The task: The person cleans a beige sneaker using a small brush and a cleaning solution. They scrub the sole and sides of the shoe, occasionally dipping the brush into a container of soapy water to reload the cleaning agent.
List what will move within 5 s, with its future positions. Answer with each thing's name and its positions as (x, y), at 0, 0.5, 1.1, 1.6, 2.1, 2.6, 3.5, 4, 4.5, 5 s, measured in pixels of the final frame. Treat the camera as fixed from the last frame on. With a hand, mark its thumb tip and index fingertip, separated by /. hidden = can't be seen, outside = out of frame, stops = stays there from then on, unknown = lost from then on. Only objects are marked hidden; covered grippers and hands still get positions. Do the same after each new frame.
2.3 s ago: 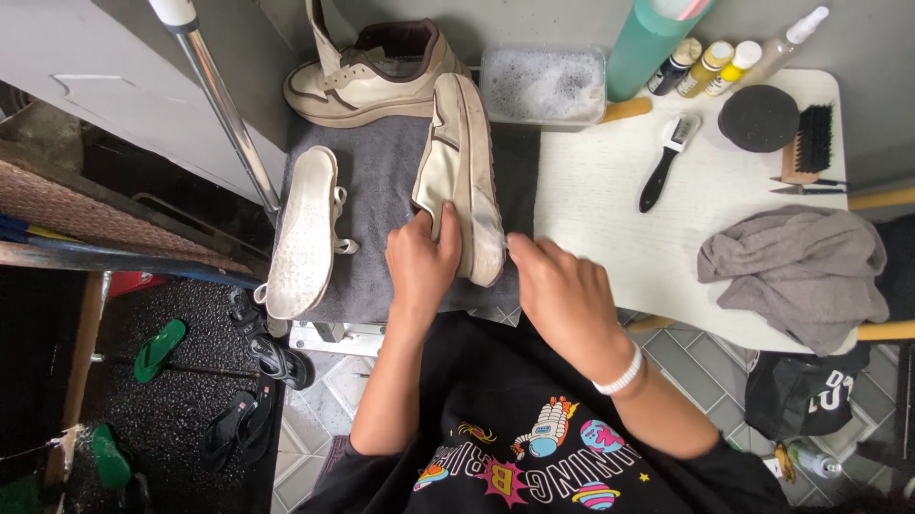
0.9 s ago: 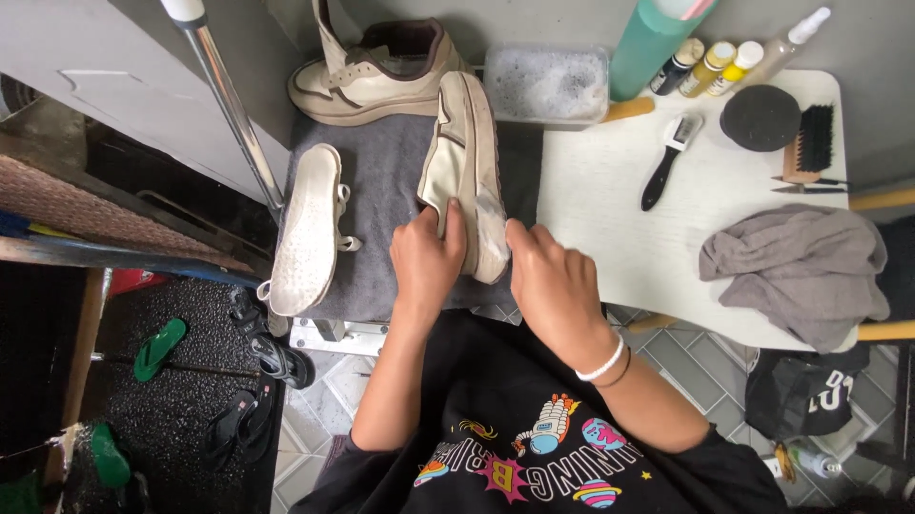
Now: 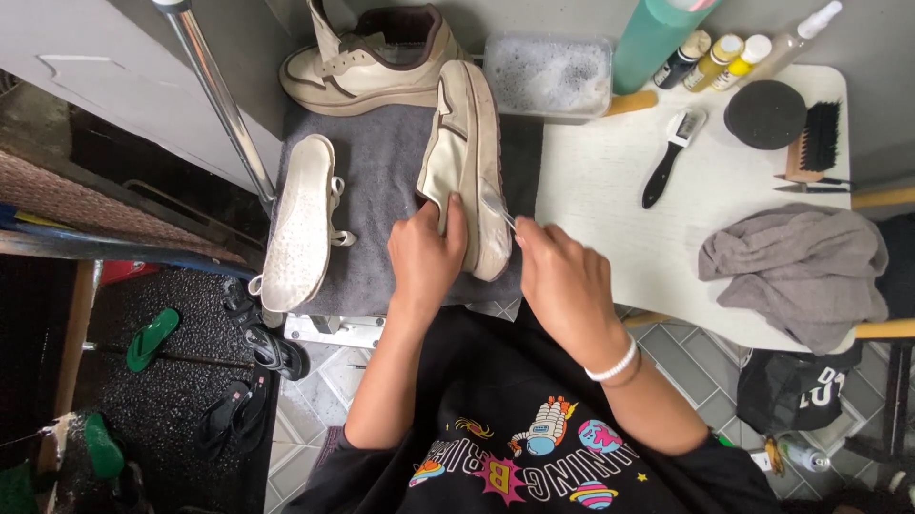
beige sneaker: (466, 164) (466, 167) (463, 168) (464, 169) (462, 166) (464, 167) (473, 166) (480, 169) (486, 181) (481, 182)
small toothbrush: (510, 223) (508, 224) (504, 222) (507, 214) (502, 216) (503, 218) (522, 261) (525, 275) (533, 277) (548, 271)
left hand: (448, 196)/(443, 242) (449, 197)/(443, 245) (447, 199)/(440, 245) (447, 199)/(443, 245) (445, 198)/(441, 247) (447, 198)/(440, 244) (461, 198)/(452, 242) (467, 196)/(461, 238) (491, 218)/(459, 255) (500, 227)/(481, 265)
right hand: (525, 239)/(518, 231) (519, 240)/(515, 228) (517, 240)/(513, 229) (519, 234)/(515, 224) (515, 231)/(509, 221) (515, 241)/(510, 231) (534, 277)/(530, 268) (532, 296)/(530, 283) (540, 297)/(539, 287) (554, 286)/(546, 278)

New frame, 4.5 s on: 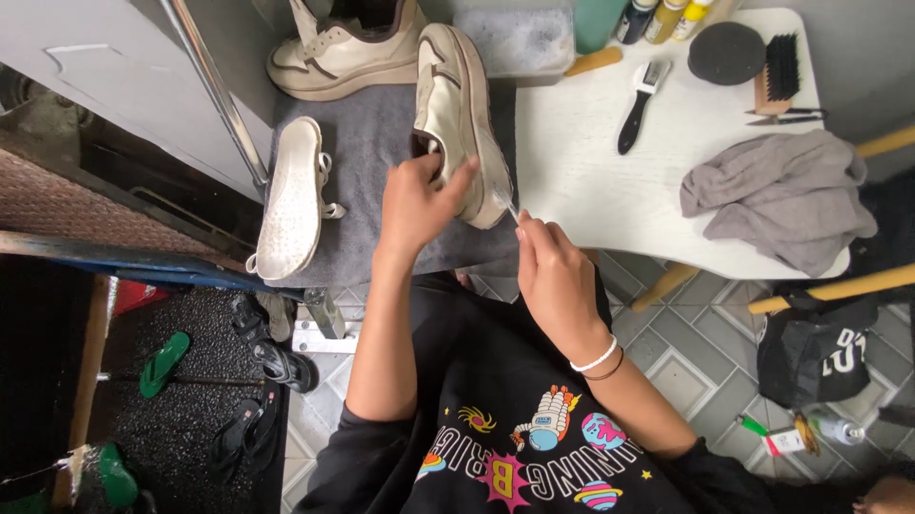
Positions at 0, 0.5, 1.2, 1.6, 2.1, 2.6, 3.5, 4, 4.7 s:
small toothbrush: (513, 214) (526, 205) (531, 208) (531, 213) (528, 210) (529, 210) (528, 208) (525, 212) (526, 181)
left hand: (467, 160)/(440, 200) (476, 167)/(462, 207) (483, 162)/(472, 198) stops
right hand: (521, 232)/(520, 225) (533, 217)/(526, 215) (540, 226)/(534, 218) (541, 233)/(534, 223) (538, 231)/(532, 226) (539, 235)/(533, 223) (538, 231)/(531, 219) (534, 236)/(528, 223) (532, 198)/(525, 191)

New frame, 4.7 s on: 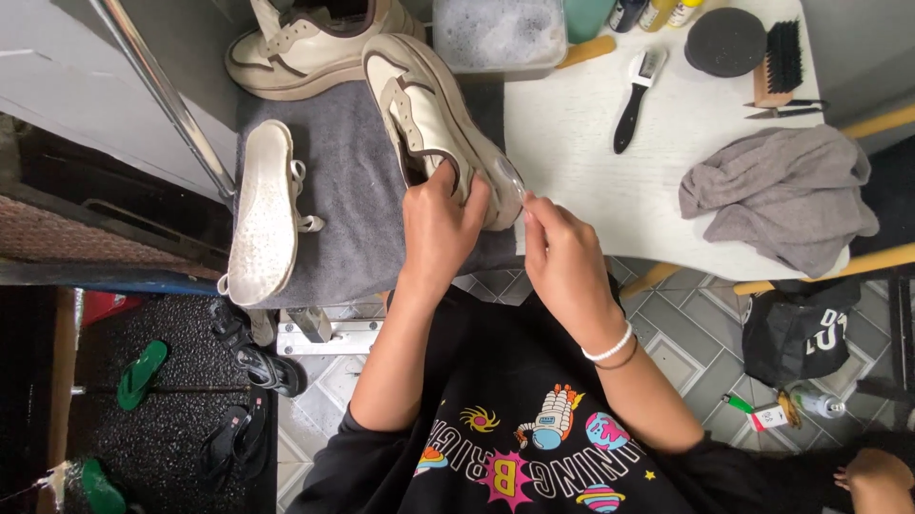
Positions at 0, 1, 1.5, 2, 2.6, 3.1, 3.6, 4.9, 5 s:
beige sneaker: (437, 127) (437, 130) (439, 131) (434, 130) (423, 143) (403, 164) stops
small toothbrush: (522, 194) (521, 203) (520, 205) (518, 191) (503, 199) (469, 172) (441, 166) (478, 156) (463, 150)
left hand: (471, 173)/(463, 206) (470, 172)/(462, 207) (470, 171)/(462, 205) (465, 178)/(456, 212) (446, 189)/(434, 239) (405, 198)/(419, 241) (406, 201)/(413, 240) (405, 200)/(404, 244) (402, 202)/(404, 244)
right hand: (529, 212)/(521, 203) (531, 228)/(525, 216) (529, 232)/(525, 217) (527, 214)/(522, 200) (514, 222)/(506, 212) (492, 176)/(483, 177) (453, 158)/(479, 167) (490, 155)/(505, 165) (476, 144)/(492, 151)

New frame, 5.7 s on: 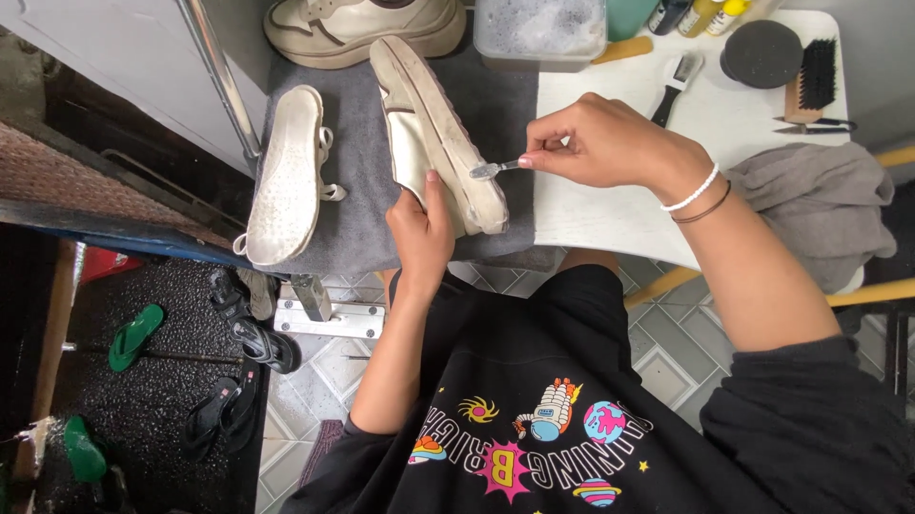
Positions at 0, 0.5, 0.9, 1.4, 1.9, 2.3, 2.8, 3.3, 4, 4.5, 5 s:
beige sneaker: (433, 137) (431, 136) (441, 134) (443, 131) (452, 128) (461, 126) (458, 126) (452, 129) (437, 141) stops
small toothbrush: (509, 166) (531, 206) (515, 134) (506, 151) (529, 188) (540, 215) (556, 197) (582, 191) (570, 75) (587, 94) (544, 59)
left hand: (431, 176)/(427, 220) (425, 176)/(435, 214) (444, 173)/(430, 220) (444, 167)/(430, 215) (445, 160)/(452, 205) (455, 153)/(457, 201) (452, 153)/(454, 203) (443, 162)/(446, 210) (427, 181)/(439, 220) stops
right hand: (524, 163)/(549, 174) (560, 199)/(574, 215) (529, 132)/(549, 147) (521, 149)/(541, 161) (560, 186)/(579, 199) (566, 205)/(587, 223) (577, 197)/(572, 210) (601, 193)/(590, 204) (580, 103)/(576, 97) (599, 117)/(598, 108) (550, 80)/(540, 88)

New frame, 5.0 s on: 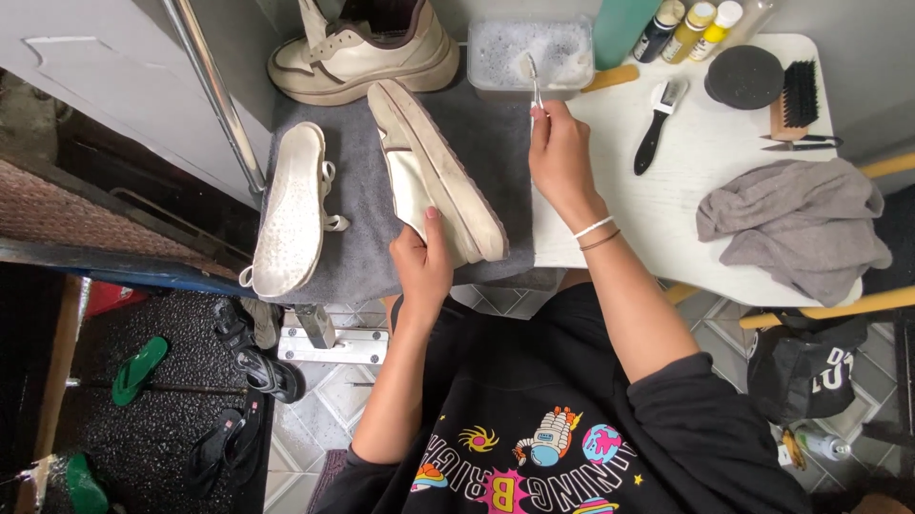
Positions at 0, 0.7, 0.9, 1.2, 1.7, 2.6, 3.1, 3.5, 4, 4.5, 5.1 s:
beige sneaker: (433, 173) (434, 171) (434, 174) (436, 174) (468, 202) (462, 199) (464, 201) stops
small toothbrush: (536, 90) (554, 129) (557, 136) (559, 155) (533, 239) (519, 238) (523, 229) (520, 241) (522, 236) (518, 236) (517, 220)
left hand: (425, 213)/(439, 246) (428, 215)/(441, 246) (436, 208)/(446, 232) (434, 214)/(442, 241) (448, 224)/(404, 263) (438, 209)/(409, 266) (439, 211)/(412, 265) (438, 210)/(412, 265) (446, 210)/(417, 266) stops
right hand: (543, 110)/(533, 117) (561, 150)/(559, 155) (570, 154)/(565, 153) (580, 178)/(564, 170) (558, 255)/(537, 235) (546, 246)/(532, 249) (554, 239)/(536, 241) (546, 250)/(532, 257) (546, 246)/(532, 255) (546, 245)/(533, 253) (539, 236)/(525, 239)

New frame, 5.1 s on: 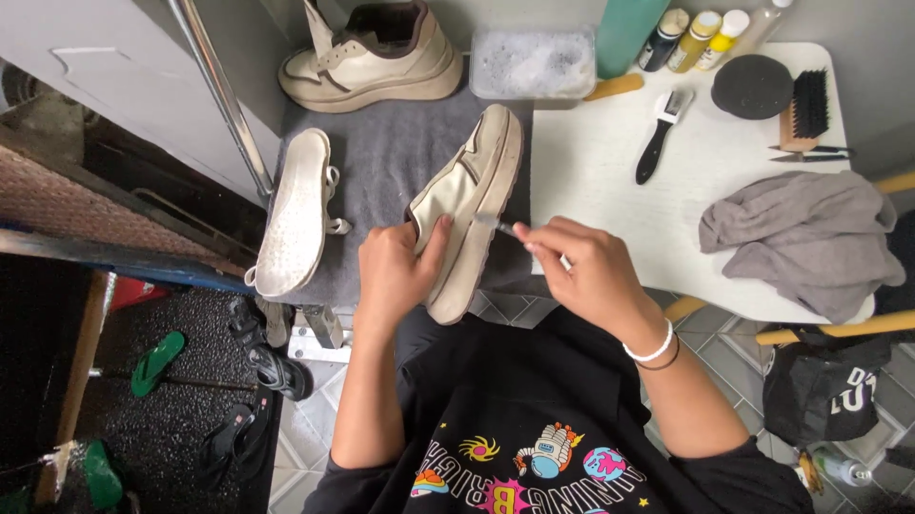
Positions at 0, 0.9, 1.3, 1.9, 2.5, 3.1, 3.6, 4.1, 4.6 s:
small toothbrush: (510, 228) (523, 230) (519, 254) (569, 64) (525, 166) (517, 224) (507, 247) (519, 220) (507, 258)
right hand: (532, 244)/(518, 247) (543, 248)/(532, 252) (544, 255)/(525, 259) (611, 82)/(596, 96) (558, 186)/(535, 170) (543, 235)/(529, 234) (533, 257)/(518, 263) (538, 235)/(527, 241) (529, 267)/(516, 275)

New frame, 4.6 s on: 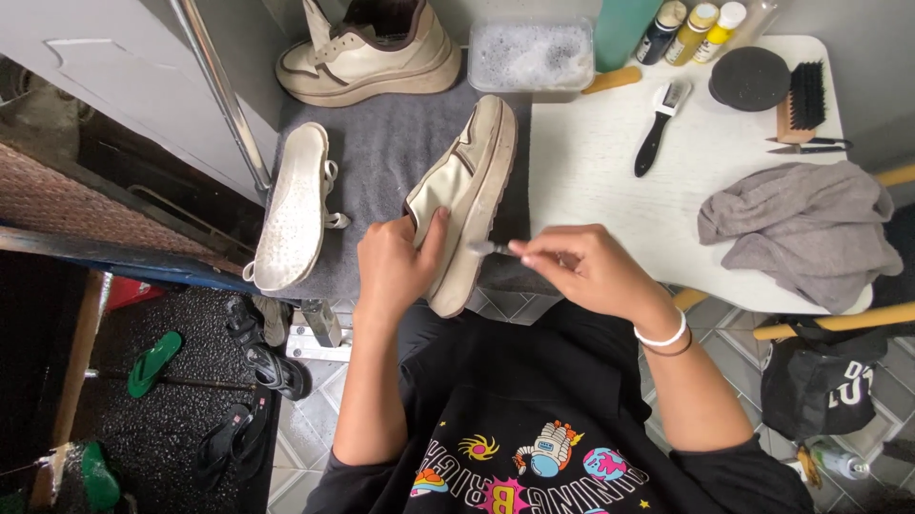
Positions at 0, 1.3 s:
right hand: (528, 259)/(515, 267) (532, 243)/(518, 249)

